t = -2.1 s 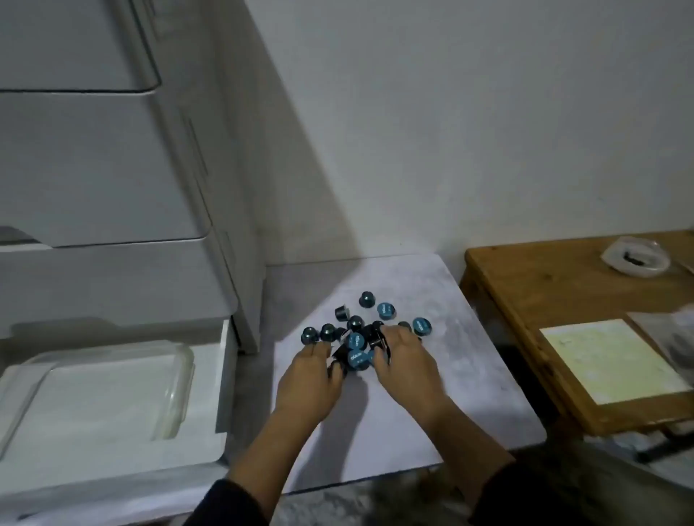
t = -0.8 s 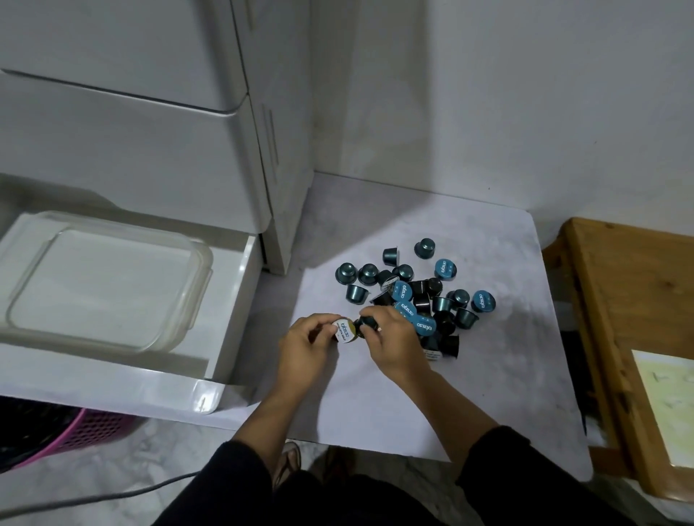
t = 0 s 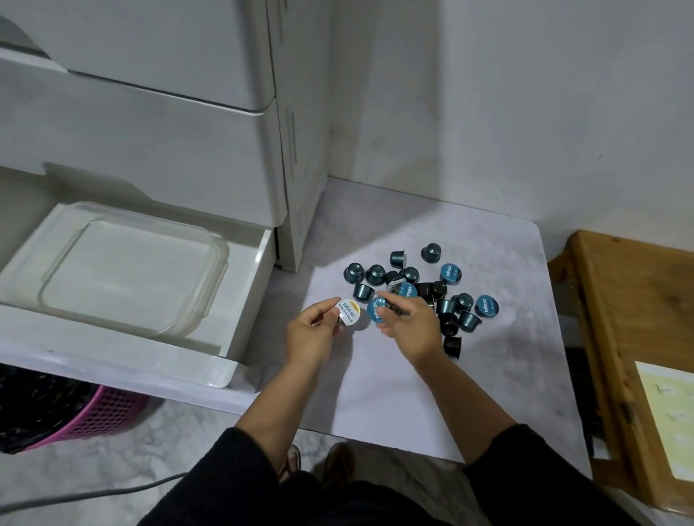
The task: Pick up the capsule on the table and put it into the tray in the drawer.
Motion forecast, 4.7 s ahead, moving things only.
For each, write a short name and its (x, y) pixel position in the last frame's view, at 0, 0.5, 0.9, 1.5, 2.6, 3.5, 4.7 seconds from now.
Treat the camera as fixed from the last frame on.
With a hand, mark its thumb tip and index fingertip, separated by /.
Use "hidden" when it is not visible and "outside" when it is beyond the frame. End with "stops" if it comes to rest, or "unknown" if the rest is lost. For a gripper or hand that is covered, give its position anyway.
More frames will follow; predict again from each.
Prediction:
white-lidded coffee capsule: (348, 312) (331, 231) (108, 209) (43, 275) (32, 290) hidden hidden
blue-lidded coffee capsule: (378, 310) (380, 230) (209, 222) (99, 279) (80, 301) hidden hidden
left hand: (336, 311)/(340, 301) (313, 222)/(321, 203) (101, 196)/(114, 182) (48, 259)/(63, 262) (39, 276)/(50, 275) outside/(17, 219) (432, 355)/(442, 344)
right hand: (381, 308)/(379, 291) (393, 230)/(392, 207) (208, 223)/(196, 205) (86, 272)/(82, 265) (72, 286)/(81, 287) (23, 240)/(50, 244) (468, 354)/(456, 341)

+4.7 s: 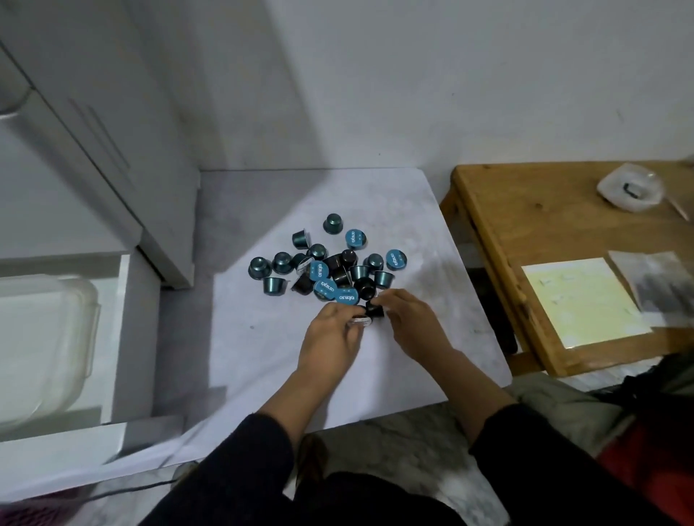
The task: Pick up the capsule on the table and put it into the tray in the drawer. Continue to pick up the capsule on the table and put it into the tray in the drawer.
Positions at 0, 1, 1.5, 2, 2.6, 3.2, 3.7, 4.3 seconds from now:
white-lidded coffee capsule: (361, 314) (311, 261) outside outside outside outside stops
blue-lidded coffee capsule: (376, 310) (349, 249) outside outside outside outside stops
left hand: (356, 324)/(363, 311) (291, 258)/(306, 246) outside outside outside outside outside (51, 318)/(68, 283)
right hand: (390, 311)/(376, 302) (362, 247)/(359, 238) (32, 256)/outside outside outside outside outside (167, 307)/(166, 329)

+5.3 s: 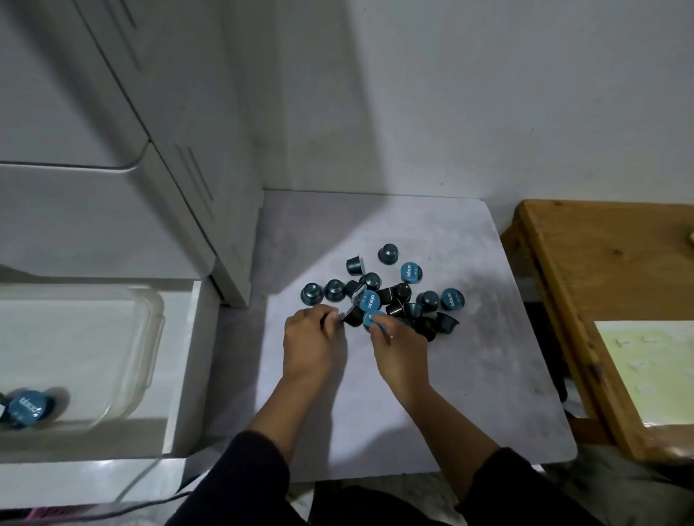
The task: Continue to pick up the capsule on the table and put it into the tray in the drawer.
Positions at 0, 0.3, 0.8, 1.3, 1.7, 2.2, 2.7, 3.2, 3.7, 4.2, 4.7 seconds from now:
white-lidded coffee capsule: (332, 319) (331, 335) (324, 303) outside (22, 371) (46, 403) (49, 409) stops
blue-lidded coffee capsule: (374, 320) (367, 324) (362, 280) (86, 325) (71, 366) (84, 397) (85, 407) stops
left hand: (331, 316)/(336, 314) (320, 334)/(337, 328) (309, 292)/(330, 284) outside (14, 363)/(26, 357) (43, 394)/(55, 385) (36, 362)/(55, 359) outside (196, 359)/(209, 321) (340, 329)/(336, 313) (345, 304)/(349, 305)
right hand: (374, 325)/(368, 320) (379, 329)/(368, 321) (378, 293)/(368, 281) (113, 316)/(79, 318) (70, 350)/(51, 357) (85, 363)/(64, 383) (63, 374)/(69, 369) (26, 351)/(57, 339) (244, 358)/(256, 330) (416, 334)/(413, 329) (409, 358)/(402, 348)

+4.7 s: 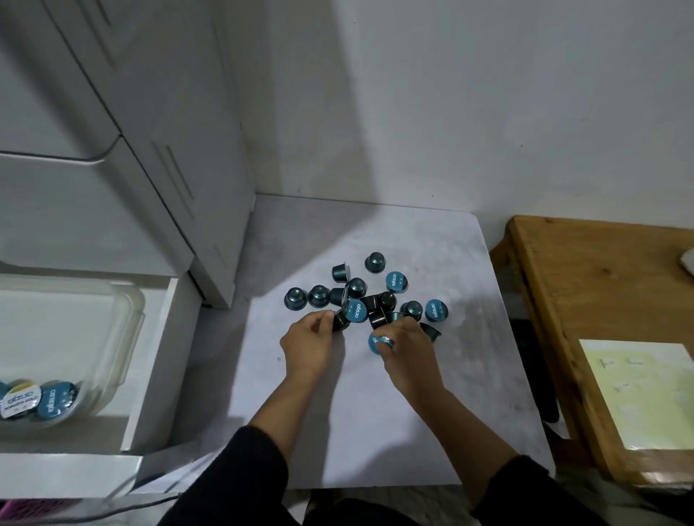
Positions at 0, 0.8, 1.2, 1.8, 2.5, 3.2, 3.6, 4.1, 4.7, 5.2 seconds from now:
blue-lidded coffee capsule: (339, 320) (335, 322) (211, 298) outside outside outside stops
blue-lidded coffee capsule: (381, 343) (368, 331) (274, 296) outside outside outside stops
left hand: (327, 310)/(332, 311) (322, 320)/(334, 309) (190, 289)/(204, 286) outside outside outside outside outside (179, 341)/(193, 311) (288, 316)/(295, 305)
right hand: (389, 368)/(382, 357) (384, 331)/(372, 320) (291, 291)/(274, 279) outside outside outside outside outside (239, 335)/(246, 326) (320, 319)/(316, 305)

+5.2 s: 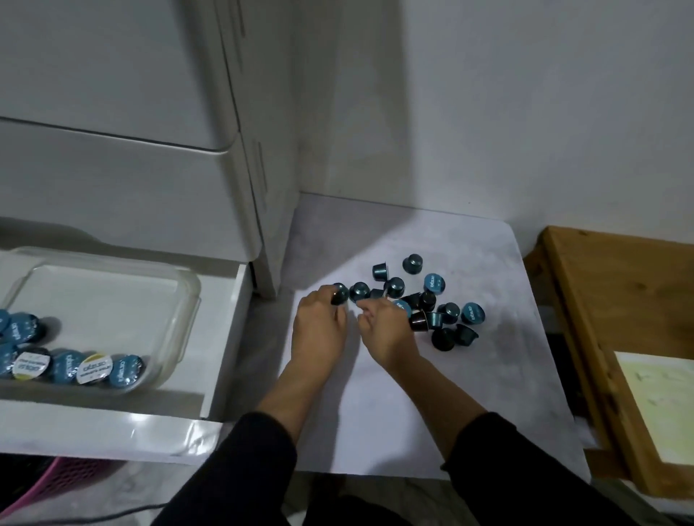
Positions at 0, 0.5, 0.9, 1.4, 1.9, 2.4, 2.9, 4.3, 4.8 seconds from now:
blue-lidded coffee capsule: (338, 293) (338, 294) (326, 319) (329, 320) (344, 300) (298, 251) (19, 312) (43, 336) (44, 336)
white-lidded coffee capsule: (359, 292) (358, 292) (355, 314) (359, 314) (366, 287) (345, 240) (96, 315) (86, 337) (83, 337)
left hand: (337, 309)/(342, 298) (342, 299)/(346, 287) (335, 313)/(337, 301) (343, 316)/(340, 311) (338, 296)/(337, 285) (283, 244)/(293, 226) (14, 299)/(22, 298) (34, 320)/(47, 319) outside
right hand: (365, 313)/(359, 300) (361, 296)/(359, 277) (356, 313)/(354, 300) (353, 320)/(350, 301) (368, 286)/(364, 270) (363, 240)/(356, 232) (106, 301)/(88, 300) (76, 327)/(81, 314) (15, 287)/(55, 272)

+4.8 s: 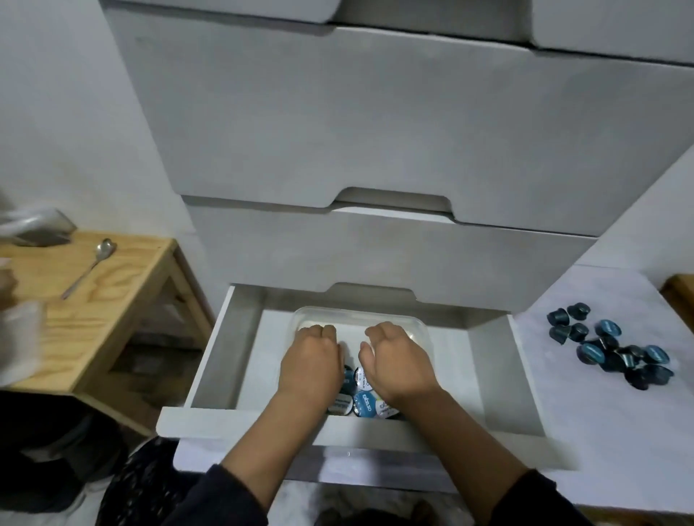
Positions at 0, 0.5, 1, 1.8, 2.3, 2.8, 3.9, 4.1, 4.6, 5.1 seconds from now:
blue-lidded coffee capsule: (590, 352) (590, 352) (590, 352) (586, 352) (566, 357) (629, 334) (393, 367) (391, 369) (391, 380) (392, 379)
blue-lidded coffee capsule: (637, 379) (637, 379) (620, 373) (595, 364) (580, 365) (618, 327) (413, 368) (411, 372) (408, 380) hidden
left hand: (338, 340)/(330, 329) (442, 338)/(433, 324) (613, 362)/(603, 352) (585, 354)/(585, 345) (558, 357)/(568, 345) (612, 328)/(639, 320) (386, 352)/(396, 354) (383, 358)/(396, 360) (385, 371)/(392, 367) (377, 341)/(371, 324)
right hand: (364, 335)/(366, 324) (470, 338)/(463, 329) (644, 375)/(639, 366) (616, 370)/(608, 365) (606, 364)/(596, 360) (646, 322)/(638, 317) (419, 349)/(409, 355) (421, 353)/(407, 360) (418, 354)/(404, 362) (400, 343)/(400, 326)

